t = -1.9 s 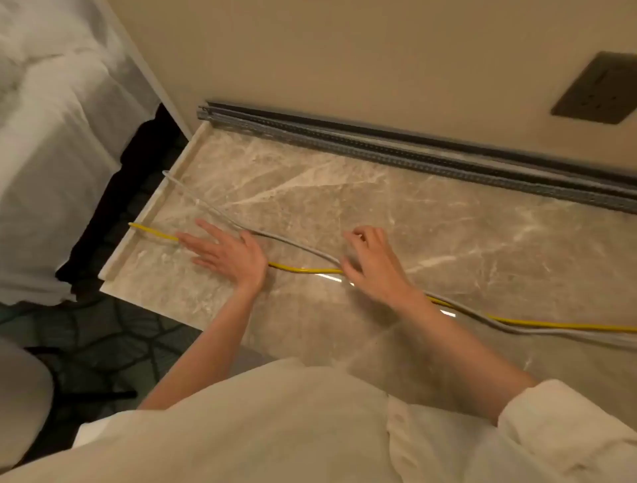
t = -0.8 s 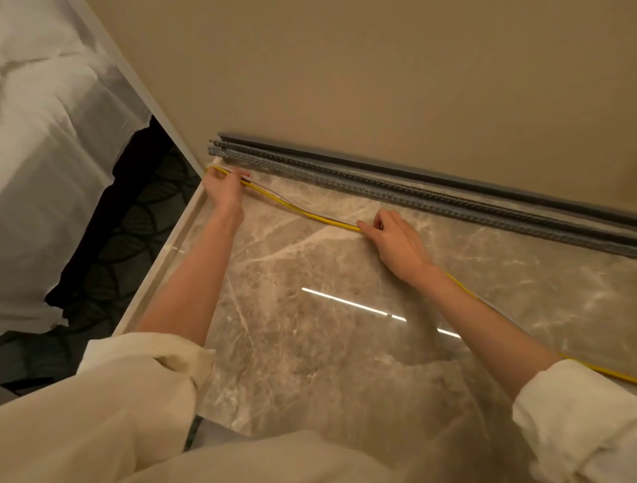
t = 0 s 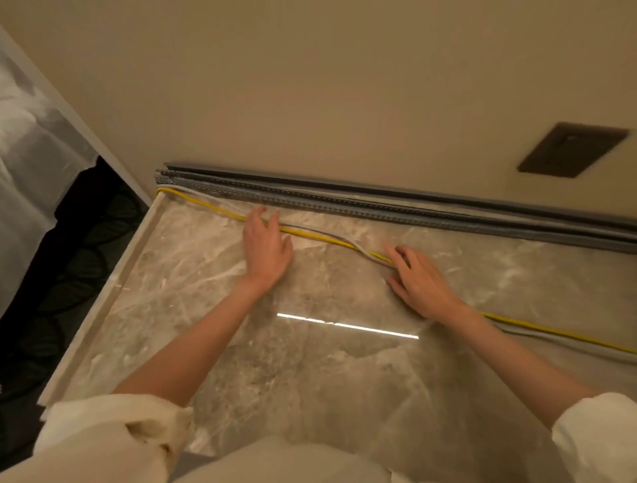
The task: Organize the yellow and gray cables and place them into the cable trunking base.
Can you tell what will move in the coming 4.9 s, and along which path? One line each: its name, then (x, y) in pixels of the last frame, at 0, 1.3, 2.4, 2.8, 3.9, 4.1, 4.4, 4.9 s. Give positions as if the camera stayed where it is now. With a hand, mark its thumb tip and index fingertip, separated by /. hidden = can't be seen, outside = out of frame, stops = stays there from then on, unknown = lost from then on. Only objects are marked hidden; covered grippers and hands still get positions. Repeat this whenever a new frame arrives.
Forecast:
yellow cable: (383, 260) (383, 245) (384, 212) (378, 214) (391, 213) (405, 217) stops
gray cable: (373, 257) (377, 248) (374, 217) (368, 217) (416, 215) (422, 217) stops
left hand: (286, 238)/(276, 213) (446, 256)/(445, 251) (444, 213)/(441, 210) (440, 215)/(438, 214) (510, 240)/(517, 220) (529, 242)/(540, 223) (530, 243)/(538, 223) (526, 246)/(541, 221)
right hand: (390, 278)/(388, 245) (572, 287)/(585, 287) (574, 228)/(574, 220) (570, 232)/(566, 226) (582, 241)/(576, 233) (595, 255)/(584, 232) (629, 256)/(619, 255) outside/(632, 238)

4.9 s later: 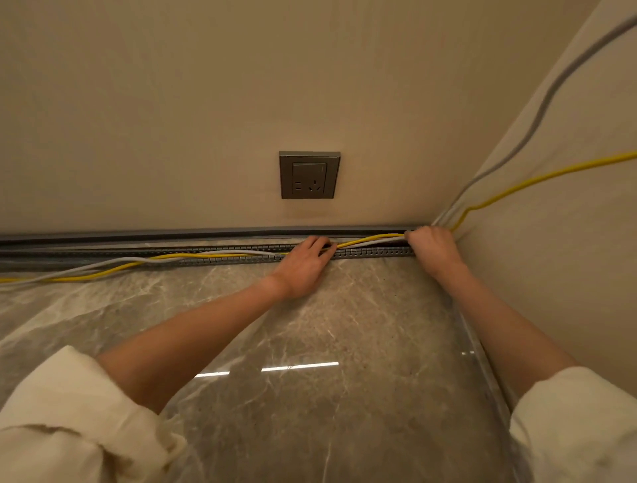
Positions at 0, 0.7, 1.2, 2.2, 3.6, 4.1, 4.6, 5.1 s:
yellow cable: (209, 256) (215, 255) (220, 256) (194, 258) (203, 256) (200, 257) (198, 259) (166, 258)
gray cable: (234, 252) (235, 251) (239, 253) (211, 254) (208, 253) (203, 254) (201, 254) (161, 257)
left hand: (324, 265)/(334, 239) (339, 260)/(353, 235) (358, 268)/(369, 244) (270, 274)/(285, 247) (59, 276)/(63, 262) (56, 254)/(70, 250) (53, 271)/(60, 258) (3, 272)/(12, 250)
right hand: (420, 240)/(413, 241) (412, 246)/(416, 249) (413, 258)/(415, 256) (351, 277)/(361, 243) (150, 263)/(160, 256) (156, 259)/(162, 256) (164, 280)/(156, 256) (95, 258)/(96, 246)

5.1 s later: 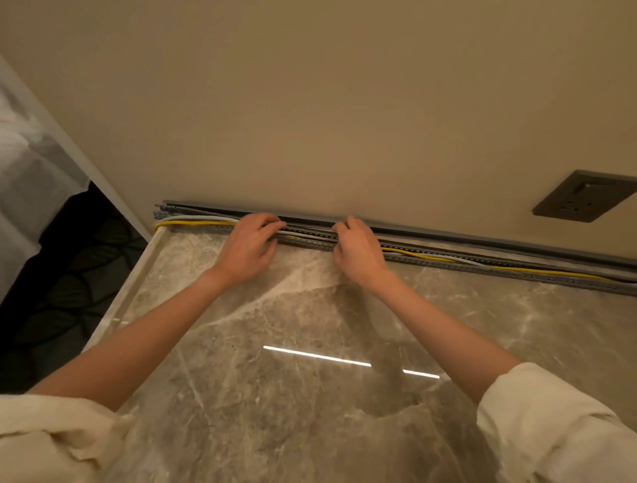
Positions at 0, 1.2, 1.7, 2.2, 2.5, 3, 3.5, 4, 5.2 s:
yellow cable: (408, 254) (388, 251) stops
gray cable: (403, 252) (363, 248) (360, 247) stops
left hand: (273, 240)/(280, 224) (150, 225)/(154, 224) (133, 208)/(146, 205) (143, 218)/(145, 219) (155, 231)/(158, 228) (134, 203)/(144, 204) (142, 205)/(146, 198) (186, 220)/(181, 212) (185, 223)/(184, 219)
right hand: (342, 241)/(339, 231) (286, 234)/(250, 216) (283, 235)/(248, 215) (272, 236)/(251, 219) (268, 235)/(247, 217) (274, 238)/(247, 218) (276, 241)/(249, 221) (271, 240)/(249, 222) (264, 238)/(246, 224)

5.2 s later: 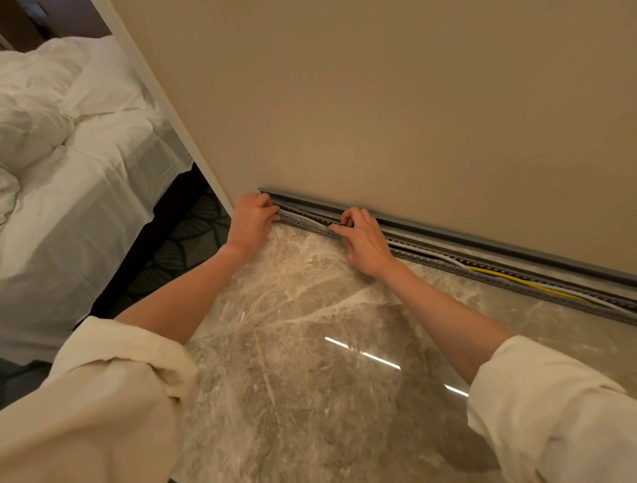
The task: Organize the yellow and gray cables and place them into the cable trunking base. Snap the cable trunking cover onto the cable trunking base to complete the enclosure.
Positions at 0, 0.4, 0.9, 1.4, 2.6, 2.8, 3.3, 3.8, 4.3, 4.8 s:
yellow cable: (488, 273) (490, 273) (531, 295) (568, 311) (615, 382) (629, 401) outside stops
gray cable: (453, 263) (458, 266) (534, 310) outside outside outside outside stops
gray slotted trunking base: (458, 271) (458, 271) (458, 271) (526, 293) (541, 343) (550, 358) (558, 362) stops
gray trunking cover strip: (458, 239) (458, 239) (458, 239) (458, 239) (458, 239) (458, 239) (458, 239) (537, 262) (572, 286) (552, 296)
left hand: (274, 217)/(273, 212) (275, 221)/(272, 210) (330, 245)/(333, 224) (440, 281)/(452, 250) (470, 315)/(461, 295) (470, 325)/(462, 303) (572, 289)/(574, 259) (545, 278)/(556, 268) (563, 285)/(557, 273) (545, 299)/(535, 284)
right hand: (348, 241)/(331, 224) (357, 243)/(332, 218) (433, 253)/(426, 227) (592, 325)/(599, 296) outside outside outside outside outside outside

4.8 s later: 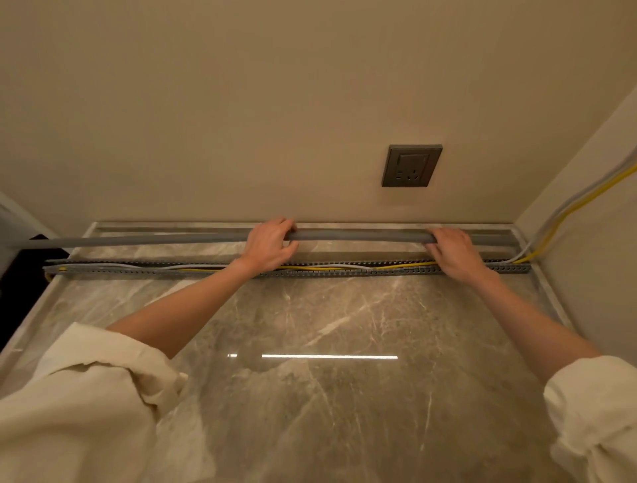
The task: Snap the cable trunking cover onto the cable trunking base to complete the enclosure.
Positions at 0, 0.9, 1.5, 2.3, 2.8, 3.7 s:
yellow cable: (309, 268) (309, 268) (309, 268) (554, 197) (576, 192) (338, 259)
gray cable: (318, 265) (318, 265) (318, 265) (622, 160) outside (369, 255)
gray slotted trunking base: (299, 272) (299, 272) (327, 273) (326, 265) (330, 264) (333, 265)
gray trunking cover strip: (299, 235) (273, 259) (289, 265) (287, 257) (287, 257) (283, 251)
left hand: (295, 238)/(292, 231) (365, 270)/(361, 249) (449, 271)/(445, 258) (432, 261)/(427, 252) (432, 259)/(426, 252) (455, 251)/(447, 251)
right hand: (427, 244)/(428, 231) (442, 267)/(445, 261) (521, 265)/(517, 262) (492, 241)/(488, 248) (510, 242)/(505, 242) (520, 235)/(506, 232)

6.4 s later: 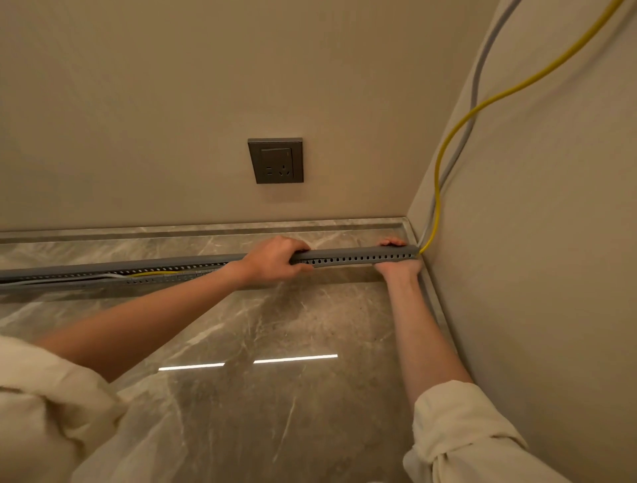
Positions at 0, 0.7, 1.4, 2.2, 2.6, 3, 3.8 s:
yellow cable: (159, 273) (145, 290) (97, 293) (97, 293) hidden hidden hidden
gray cable: (114, 276) (127, 285) (136, 288) hidden hidden hidden hidden
gray slotted trunking base: (174, 278) (177, 287) (163, 292) (168, 292) (168, 293) (142, 293) (92, 282)
gray trunking cover strip: (179, 262) (183, 272) (167, 275) (164, 276) (164, 278) (142, 279) (113, 278)
left hand: (313, 266)/(307, 258) (308, 278)/(297, 265) (120, 305)/(114, 261) (5, 298)/(4, 278) (5, 295)/(5, 281) (1, 299)/(6, 281) outside
right hand: (405, 256)/(400, 249) (377, 274)/(371, 275) (201, 263)/(196, 260) (72, 282)/(87, 273) (71, 290)/(85, 277) (18, 298)/(23, 286) outside

